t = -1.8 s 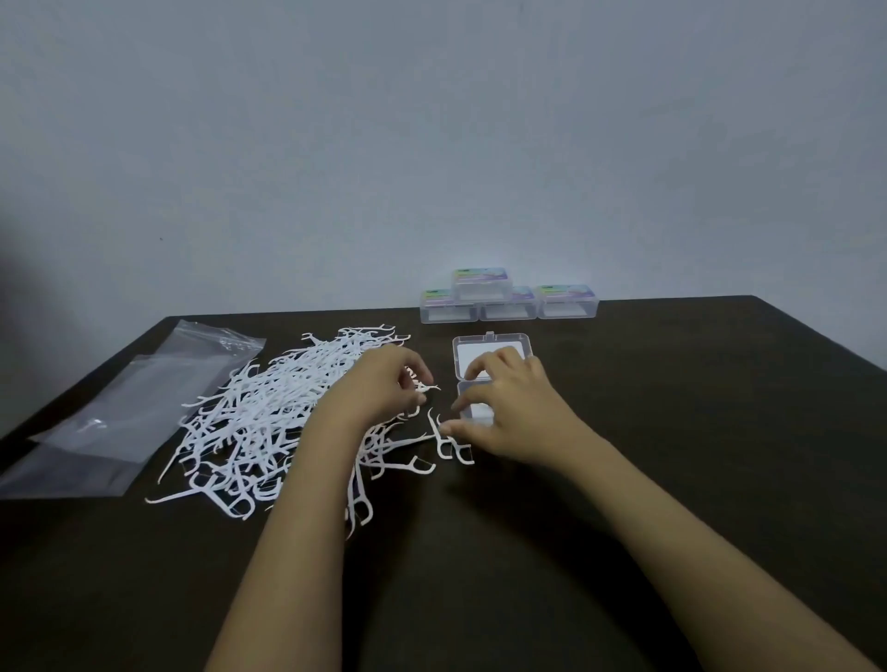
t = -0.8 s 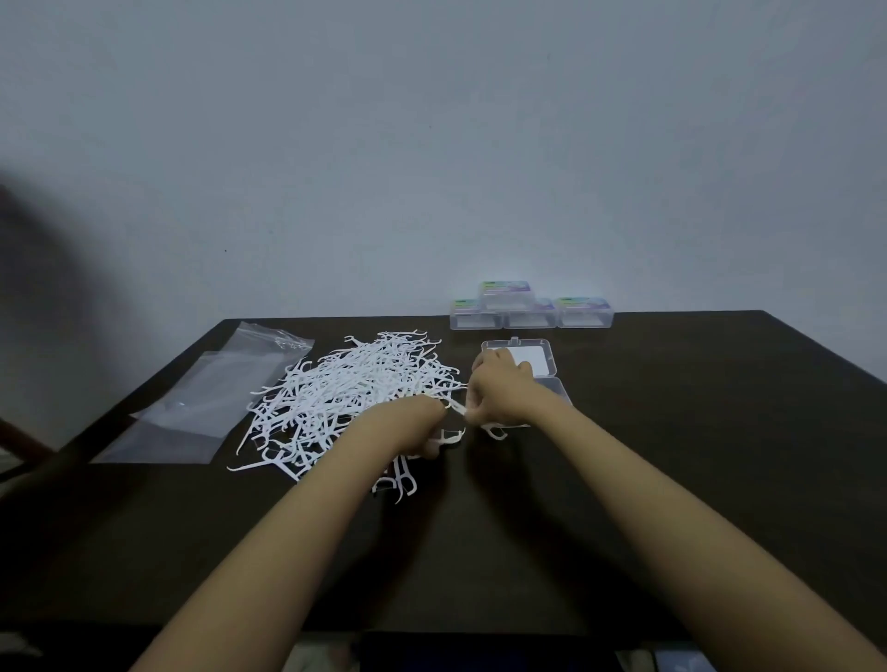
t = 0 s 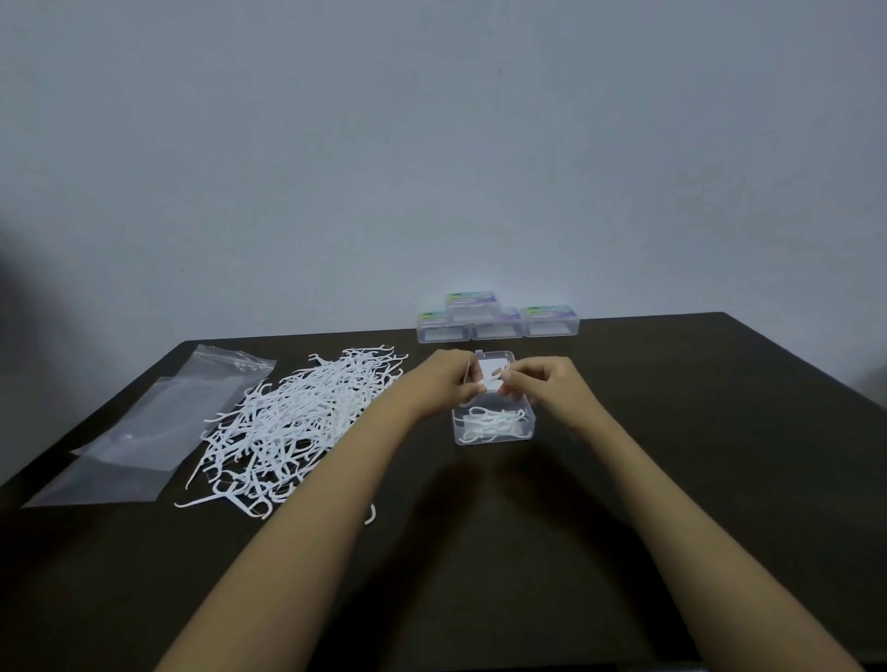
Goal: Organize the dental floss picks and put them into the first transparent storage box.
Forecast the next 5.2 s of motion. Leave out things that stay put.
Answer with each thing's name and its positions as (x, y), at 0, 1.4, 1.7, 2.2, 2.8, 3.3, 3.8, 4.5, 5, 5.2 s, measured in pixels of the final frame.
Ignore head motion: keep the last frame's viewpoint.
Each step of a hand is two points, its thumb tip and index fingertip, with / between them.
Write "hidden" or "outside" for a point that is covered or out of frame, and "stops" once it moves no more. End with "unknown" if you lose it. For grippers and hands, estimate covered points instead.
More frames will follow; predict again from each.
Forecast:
white floss pick: hidden hidden (399, 418) (412, 402) (498, 375) (494, 408) hidden hidden hidden hidden
small bunch of white floss picks: hidden hidden hidden (352, 404) (417, 362) (457, 368) (480, 392) (492, 414) (480, 419) hidden
left hand: (484, 385)/(479, 385) (373, 436)/(339, 419) (355, 430)/(358, 415) (338, 403)/(347, 404) (405, 360)/(402, 358) (461, 371)/(455, 368) (492, 409)/(483, 391) (484, 404)/(489, 401) (445, 392)/(446, 396) (394, 399)/(392, 399)
right hand: (499, 373)/(494, 382) (415, 413)/(391, 394) (402, 413)/(400, 410) (411, 388)/(413, 395) (492, 367)/(492, 385) (493, 400)/(495, 386) (506, 393)/(502, 381) (515, 396)/(498, 401) (501, 398)/(484, 393) (445, 411)/(436, 402)

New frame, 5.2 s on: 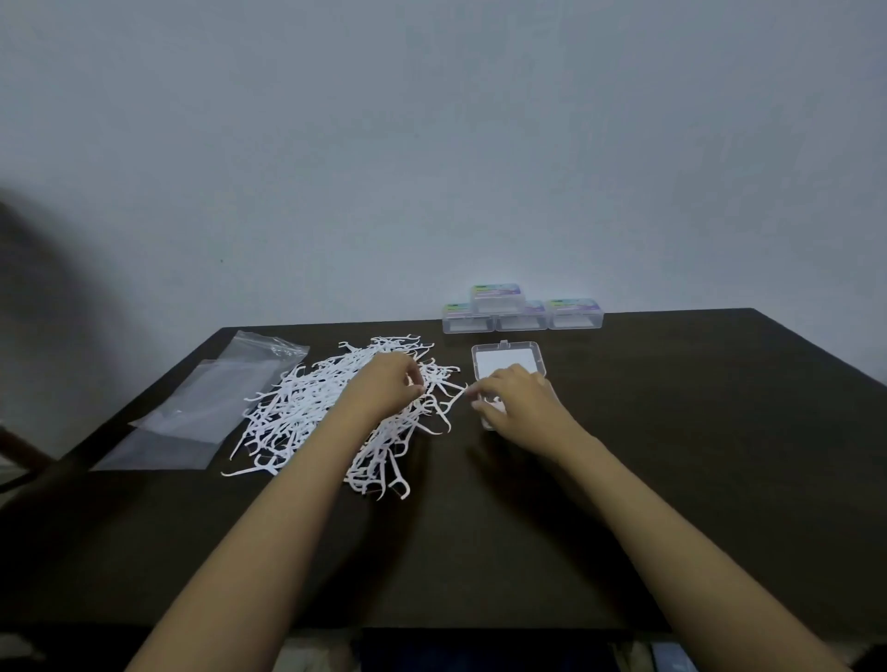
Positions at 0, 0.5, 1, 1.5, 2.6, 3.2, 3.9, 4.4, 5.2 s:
open clear plastic storage box: (511, 377) (511, 377) (511, 377) (511, 377) (510, 384) (500, 392) stops
white floss pick: hidden hidden (433, 404) (457, 394) (486, 404) hidden hidden hidden hidden
tangled bunch of white floss picks: hidden hidden hidden (382, 378) (453, 332) (465, 332) (463, 348) (483, 352) (476, 348)
left hand: (423, 384)/(420, 384) (391, 438)/(375, 414) (370, 409)/(381, 403) (370, 373)/(380, 369) (443, 330)/(438, 322) (453, 335)/(452, 332) (458, 343)/(453, 337) (482, 360)/(484, 349) (477, 353)/(477, 345)
right hand: (472, 395)/(463, 387) (426, 416)/(438, 420) (451, 404)/(442, 402) (455, 400)/(460, 405) (485, 395)/(476, 395) (497, 341)/(513, 315) (493, 376)/(494, 375) (509, 354)/(506, 352) (509, 400)/(501, 396)

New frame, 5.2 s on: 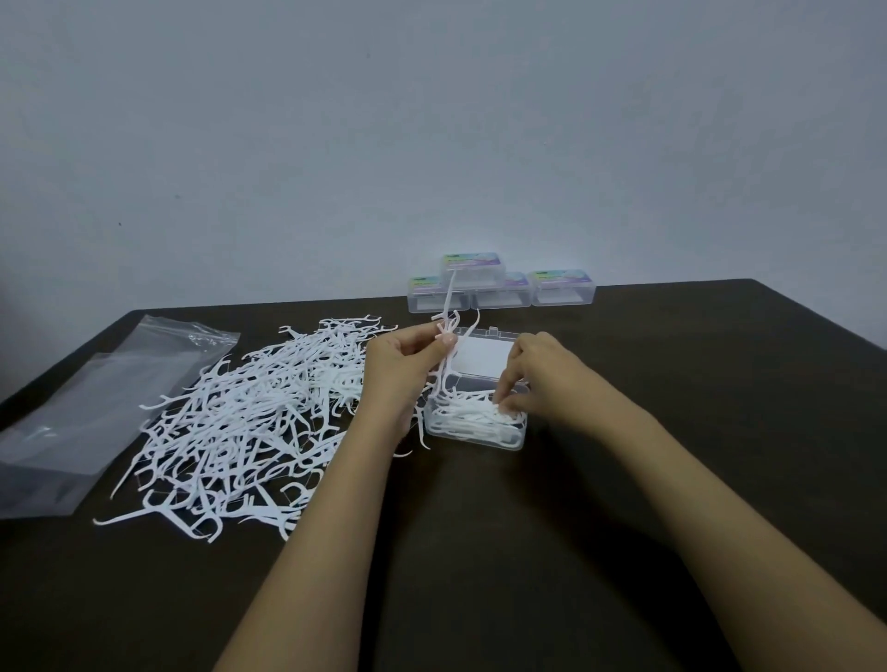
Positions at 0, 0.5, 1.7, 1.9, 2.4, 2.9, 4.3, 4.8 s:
tangled bunch of white floss picks: (450, 333) (477, 332) (473, 389) (474, 390) (478, 389) (477, 400) hidden hidden
left hand: (451, 339)/(452, 328) (476, 347)/(473, 334) (457, 395)/(462, 393) (474, 399)/(466, 387) (478, 403)/(468, 395) (472, 394)/(468, 394) (366, 365)/(345, 362) (352, 393)/(348, 380)
right hand: (493, 398)/(482, 392) (496, 321)/(489, 324) (501, 390)/(482, 388) (501, 386)/(477, 383) (477, 371)/(484, 377) (486, 408)/(481, 407) (391, 421)/(400, 387) (403, 432)/(406, 411)

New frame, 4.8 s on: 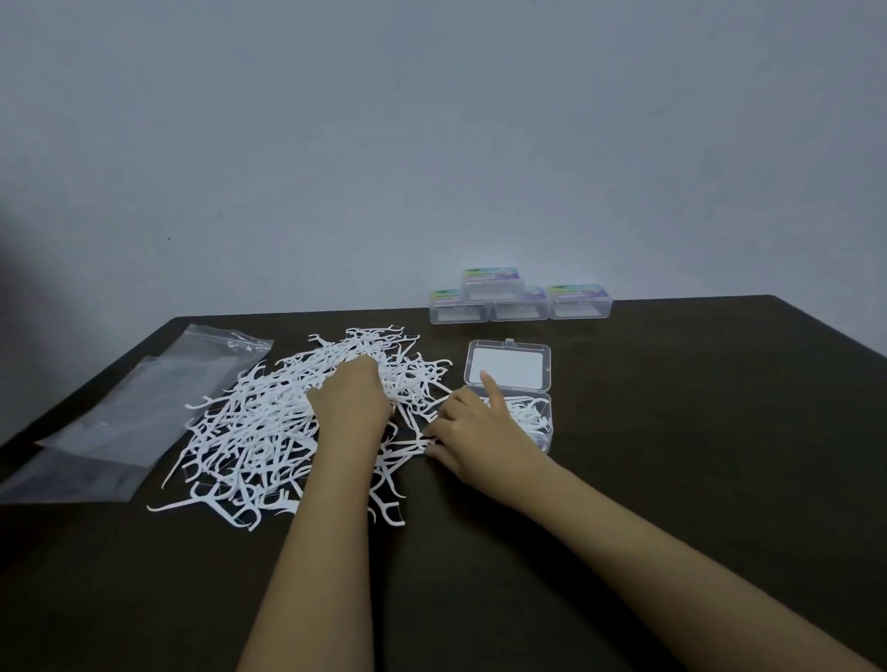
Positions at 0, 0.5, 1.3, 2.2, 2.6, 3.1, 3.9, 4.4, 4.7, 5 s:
white floss pick: (407, 443) (424, 444) (504, 369) hidden hidden hidden hidden hidden hidden hidden
small bunch of white floss picks: hidden (382, 377) (444, 341) (525, 387) (548, 375) (551, 364) (533, 405) (526, 411) hidden hidden
left hand: (377, 399)/(373, 387) (366, 380)/(373, 365) (440, 341)/(432, 332) (524, 381)/(512, 357) (507, 405)/(489, 403) (509, 381)/(505, 384) (521, 404)/(526, 393) (511, 399)/(522, 388) (413, 371)/(402, 357) (390, 399)/(381, 384)
right hand: (425, 436)/(428, 417) (443, 424)/(440, 422) (518, 376)/(512, 366) (544, 372)/(542, 372) (571, 359)/(567, 359) (571, 354)/(570, 353) (541, 396)/(535, 391) (532, 372)/(536, 380) (449, 397)/(451, 377) (395, 481)/(415, 421)

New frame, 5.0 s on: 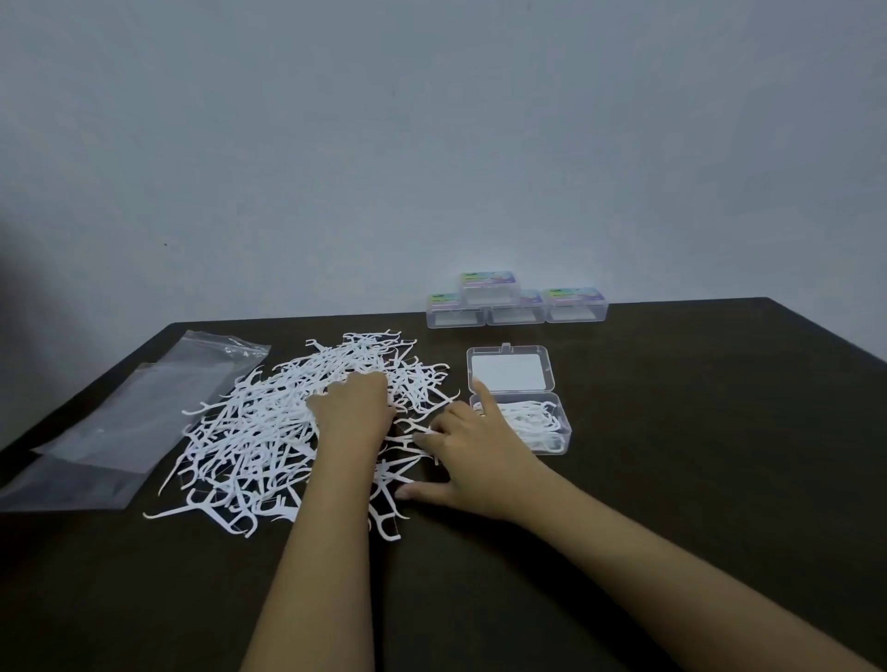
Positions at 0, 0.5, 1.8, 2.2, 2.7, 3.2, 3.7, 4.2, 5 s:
white floss pick: (405, 464) (424, 457) hidden hidden hidden hidden hidden hidden hidden
small bunch of white floss picks: hidden (390, 392) (448, 342) (445, 340) (423, 338) (410, 332) (451, 340) (500, 358) (533, 373)
white floss pick: hidden (431, 443) (431, 443) (431, 443) (426, 454) (464, 386) (527, 401) hidden hidden
left hand: (387, 403)/(379, 389) (377, 389)/(380, 379) (446, 337)/(441, 337) (442, 336)/(436, 332) (420, 339)/(414, 335) (407, 333)/(402, 333) (444, 342)/(444, 342) (500, 357)/(498, 359) (527, 374)/(528, 368)
right hand: (392, 486)/(412, 425) (447, 429)/(440, 436) (523, 377)/(522, 374) (436, 449)/(426, 420) (441, 460)/(455, 446) (479, 379)/(473, 390) (526, 362)/(516, 342) (531, 342)/(527, 348) (558, 350)/(550, 353)

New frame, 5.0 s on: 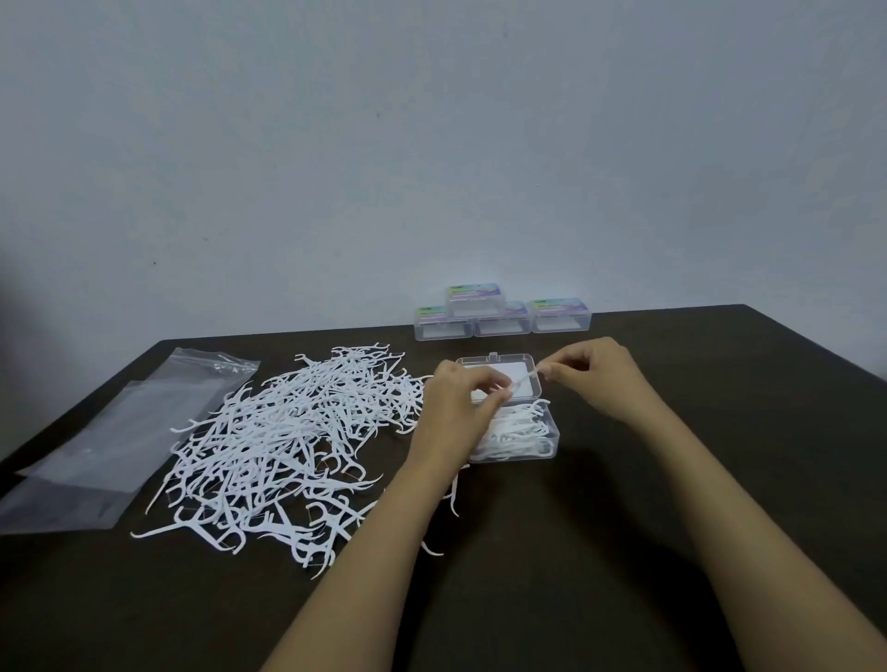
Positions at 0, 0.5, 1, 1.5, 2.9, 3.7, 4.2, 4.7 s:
small bunch of white floss picks: (516, 384) (520, 409) (515, 420) hidden hidden hidden hidden hidden
small bunch of white floss picks: hidden hidden hidden (408, 514) (421, 498) (502, 411) (503, 422) (503, 422)
small bunch of white floss picks: hidden hidden hidden hidden (380, 418) (447, 376) (474, 391) (474, 381)
left hand: (511, 385)/(511, 378) (515, 408)/(510, 392) (508, 397)/(497, 397) (333, 412)/(345, 397) (349, 440)/(377, 406) (452, 357)/(419, 328) (481, 373)/(456, 368) (487, 370)/(464, 379)
right hand: (540, 360)/(533, 364) (534, 399)/(540, 403) (543, 387)/(532, 389) (464, 420)/(435, 422) (439, 502)/(431, 481) (487, 384)/(485, 379) (496, 407)/(490, 403) (525, 406)/(523, 411)

